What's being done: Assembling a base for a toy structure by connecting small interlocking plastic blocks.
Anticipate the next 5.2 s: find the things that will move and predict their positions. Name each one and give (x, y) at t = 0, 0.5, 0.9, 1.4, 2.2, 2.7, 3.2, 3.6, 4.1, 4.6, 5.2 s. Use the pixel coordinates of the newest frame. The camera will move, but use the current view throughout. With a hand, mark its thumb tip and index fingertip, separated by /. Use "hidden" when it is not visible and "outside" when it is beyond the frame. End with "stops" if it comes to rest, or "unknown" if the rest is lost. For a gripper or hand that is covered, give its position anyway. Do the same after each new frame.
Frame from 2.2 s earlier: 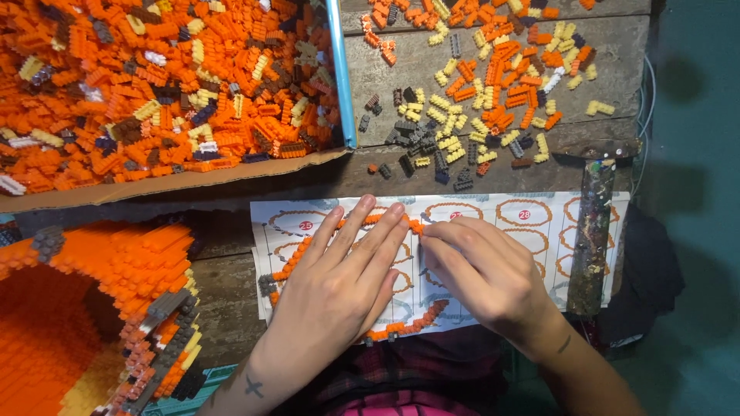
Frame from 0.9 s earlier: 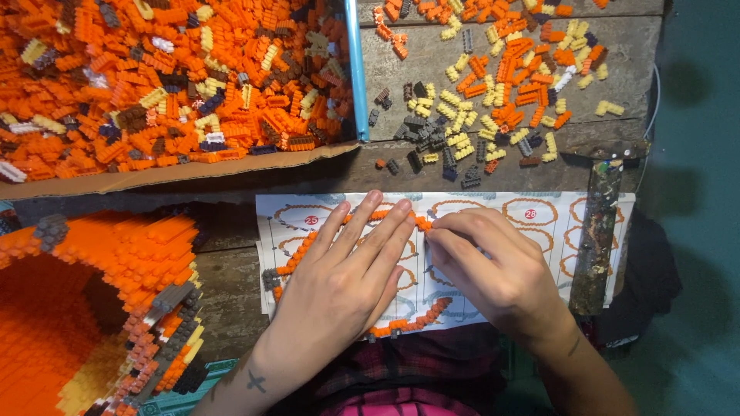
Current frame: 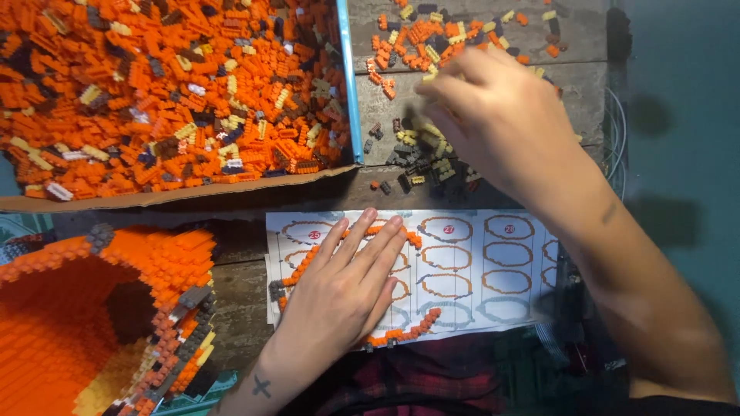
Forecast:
small orange block: (388, 91) (398, 97) hidden hidden (457, 242) (426, 235) stops
right hand: (424, 100)/(428, 92) (411, 91)/(416, 95) (405, 94)/(412, 102) (473, 256)/(471, 241) (456, 264)/(457, 252) (424, 251)/(430, 246) (424, 249)/(429, 244) (423, 254)/(426, 243) (431, 247)/(423, 238) (428, 248)/(422, 240) (430, 250)/(428, 243)

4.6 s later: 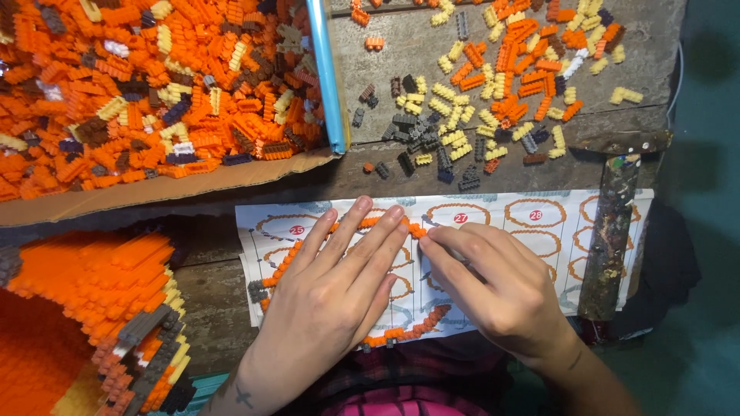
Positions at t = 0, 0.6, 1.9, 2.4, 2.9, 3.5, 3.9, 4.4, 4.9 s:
small orange block: (375, 44) (375, 44) (372, 50) (415, 154) (452, 240) (439, 248) (436, 250) stops
left hand: (393, 274)/(406, 226) (391, 275)/(406, 225) (392, 284)/(407, 233) (398, 286)/(421, 238) (402, 283)/(418, 237) stops
right hand: (434, 253)/(427, 243) (437, 258)/(434, 249) (386, 57)/(398, 47) (463, 250)/(459, 230) (451, 272)/(451, 255) (438, 264)/(443, 254) (434, 263)/(443, 258) (434, 267)/(442, 259) (475, 256)/(457, 236)

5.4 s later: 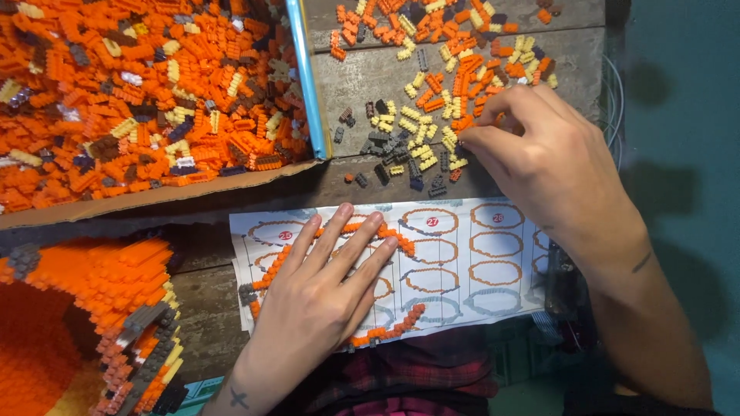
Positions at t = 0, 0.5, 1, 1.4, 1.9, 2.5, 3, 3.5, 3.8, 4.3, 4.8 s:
small orange block: (461, 125) (482, 183) (441, 246) (437, 246) (424, 251) (418, 244) stops
left hand: (378, 283)/(393, 240) (376, 283)/(393, 240) (378, 278)/(393, 237) (376, 271)/(388, 225) stops
right hand: (465, 135)/(474, 135) (483, 201)/(481, 192) (451, 263)/(440, 255) (451, 269)/(437, 253) (424, 270)/(428, 261) (420, 262)/(423, 254) (415, 265)/(418, 255) (417, 261)/(420, 256) (419, 261)/(422, 259) (417, 258)/(425, 256) (417, 253)/(425, 256)

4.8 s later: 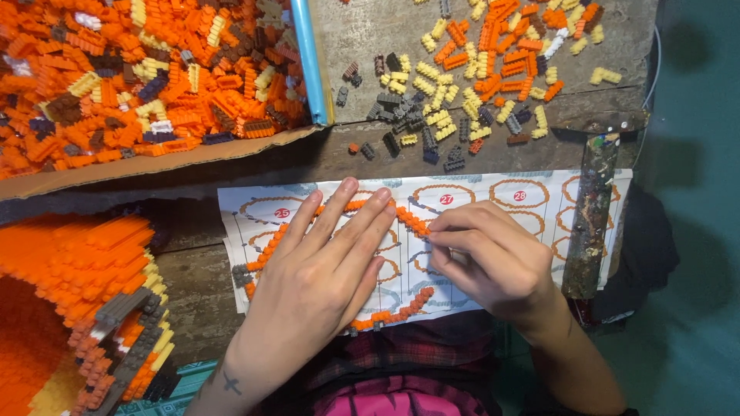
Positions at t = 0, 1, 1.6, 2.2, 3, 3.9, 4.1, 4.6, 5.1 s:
left hand: (380, 255)/(394, 206) (377, 260)/(396, 207) (315, 256)/(350, 198) (372, 261)/(394, 220) (407, 273)/(414, 220) (364, 260)/(394, 205) (372, 260)/(395, 203) (361, 259)/(395, 203) (367, 265)/(408, 207)

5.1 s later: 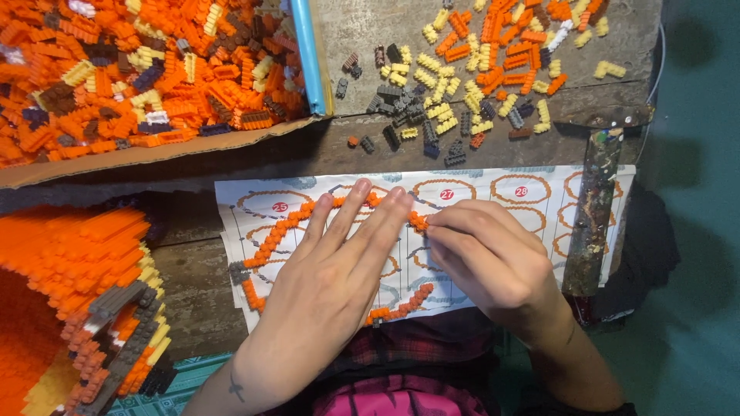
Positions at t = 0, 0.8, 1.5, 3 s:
left hand: (366, 260)/(408, 201) (367, 273)/(411, 221) (385, 267)/(417, 220) (379, 271)/(411, 211)
right hand: (428, 240)/(438, 235) (430, 251)/(422, 249) (449, 260)/(426, 238) (473, 248)/(459, 229)

